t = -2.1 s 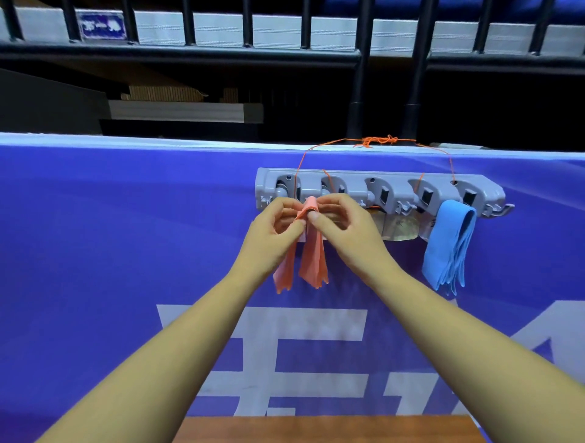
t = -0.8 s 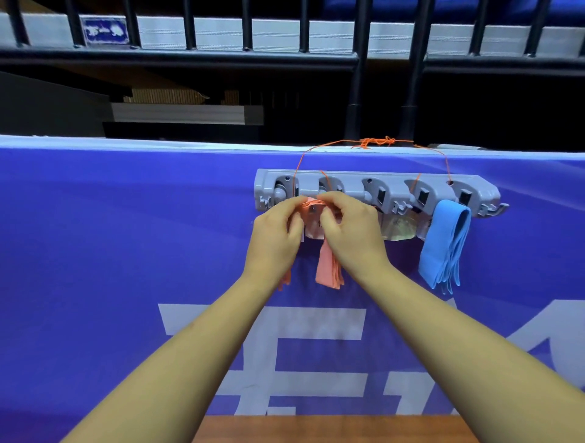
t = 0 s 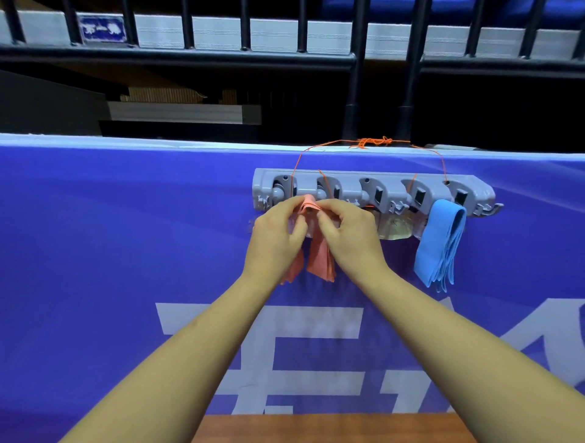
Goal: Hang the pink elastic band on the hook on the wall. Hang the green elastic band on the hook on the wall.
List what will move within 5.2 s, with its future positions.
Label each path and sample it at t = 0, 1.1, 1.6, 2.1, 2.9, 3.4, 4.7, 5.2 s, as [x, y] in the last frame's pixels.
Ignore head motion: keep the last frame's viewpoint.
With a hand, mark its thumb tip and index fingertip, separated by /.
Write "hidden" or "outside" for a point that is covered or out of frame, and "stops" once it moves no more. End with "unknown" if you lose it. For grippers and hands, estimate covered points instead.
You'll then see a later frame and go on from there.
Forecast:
green elastic band bundle: hidden outside outside outside outside [331, 368] [364, 218] [336, 196]
left hand: [303, 212]/[309, 195] outside outside outside outside [342, 415]/[337, 344] [392, 228]/[381, 218] [347, 203]/[356, 192]
right hand: [321, 212]/[312, 205] outside outside outside outside [346, 370]/[350, 363] [418, 224]/[413, 220] [379, 197]/[370, 192]

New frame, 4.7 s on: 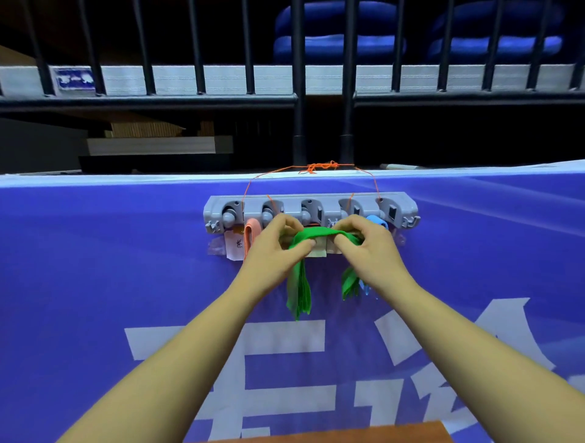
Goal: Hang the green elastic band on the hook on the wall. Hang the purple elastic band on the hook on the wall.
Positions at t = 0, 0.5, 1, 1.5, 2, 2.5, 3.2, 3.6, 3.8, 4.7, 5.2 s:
green elastic band bundle: [315, 235] [294, 214] [333, 216] [339, 234] [337, 242] [335, 257] stops
left hand: [313, 242]/[304, 234] [281, 223]/[289, 213] [326, 227]/[331, 217] [327, 237]/[334, 219] [330, 241]/[335, 222] [309, 301]/[306, 294] outside outside outside outside outside
right hand: [338, 238]/[331, 235] [307, 216]/[300, 212] [349, 220]/[340, 215] [350, 228]/[340, 220] [353, 240]/[341, 231] [342, 305]/[345, 295] outside outside outside outside outside

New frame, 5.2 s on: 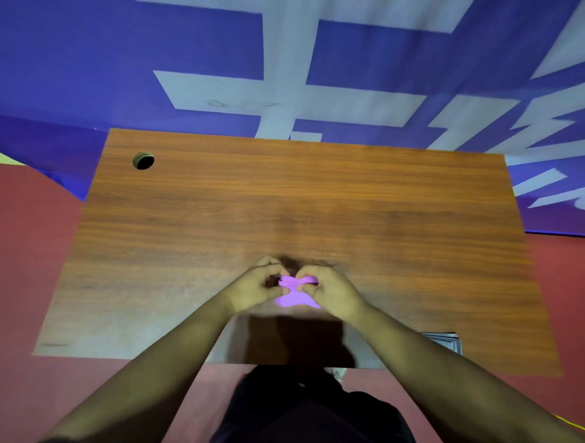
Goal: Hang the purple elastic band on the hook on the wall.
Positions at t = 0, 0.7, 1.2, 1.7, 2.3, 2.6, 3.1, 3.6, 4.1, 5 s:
purple elastic band bundle: [296, 291] [396, 181] [455, 151] [467, 92] outside outside hidden hidden hidden hidden
left hand: [288, 294]/[292, 282] [384, 175]/[373, 166] [462, 159]/[456, 105] [473, 118]/[485, 56] outside unknown
right hand: [301, 286]/[296, 278] [400, 174]/[410, 160] [471, 109]/[466, 98] [526, 57]/[521, 55] outside unknown

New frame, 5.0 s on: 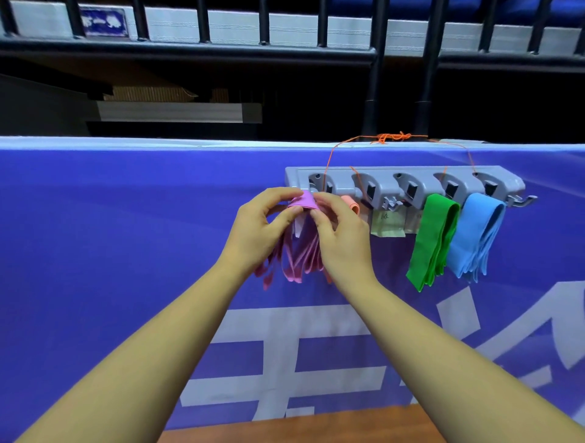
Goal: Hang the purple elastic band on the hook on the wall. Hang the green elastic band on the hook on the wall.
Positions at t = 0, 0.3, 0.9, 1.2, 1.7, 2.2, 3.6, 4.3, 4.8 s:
green elastic band bundle: [432, 239] [432, 239] [432, 239] [432, 239] [432, 239] [438, 238] [421, 232] [401, 241] [407, 241]
purple elastic band bundle: [300, 239] [304, 240] [311, 243] [324, 240] stops
left hand: [297, 207]/[302, 192] [294, 212]/[303, 198] [301, 220]/[306, 204] [355, 226]/[363, 220] [443, 214]/[436, 210] [442, 224]/[432, 208] [392, 203]/[386, 202] [395, 221]/[401, 199] [400, 211]/[403, 195]
right hand: [318, 209]/[312, 196] [316, 207]/[310, 198] [331, 222]/[321, 211] [416, 241]/[405, 236] [467, 223]/[462, 205] [461, 217]/[450, 205] [428, 195]/[412, 189] [415, 221]/[403, 202] [416, 213]/[401, 196]

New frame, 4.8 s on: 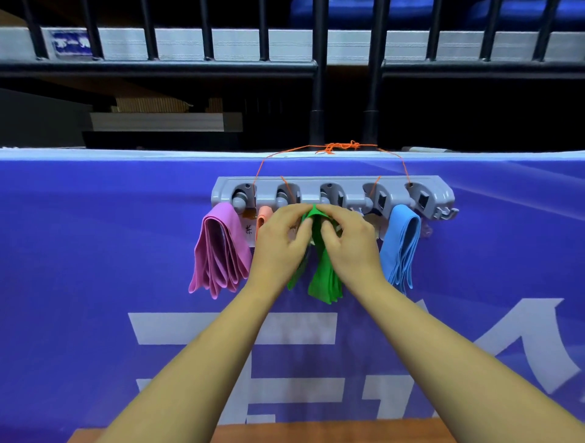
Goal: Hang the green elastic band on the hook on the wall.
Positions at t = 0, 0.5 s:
left hand: [307, 221]/[313, 205] [293, 222]/[306, 199]

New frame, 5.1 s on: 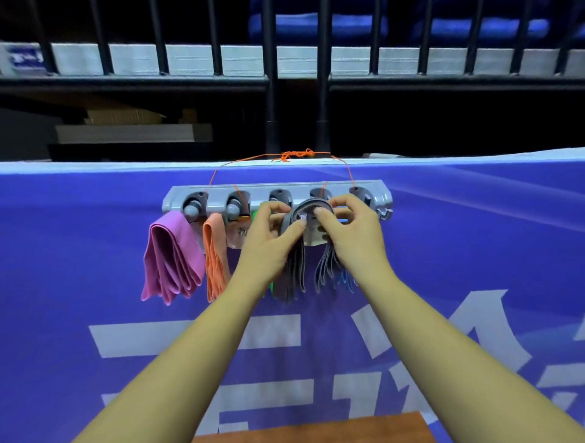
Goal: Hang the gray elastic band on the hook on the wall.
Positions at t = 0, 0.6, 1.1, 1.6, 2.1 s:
gray elastic band bundle: [300, 233] [307, 235] [306, 237] [307, 239] [304, 248]
left hand: [306, 221]/[293, 211] [297, 231]/[296, 217] [290, 231]/[293, 210] [293, 229]/[294, 213] [296, 229]/[297, 212]
right hand: [316, 207]/[324, 210] [325, 231]/[317, 222] [312, 229]/[312, 219] [316, 222]/[313, 217] [312, 226]/[311, 215]

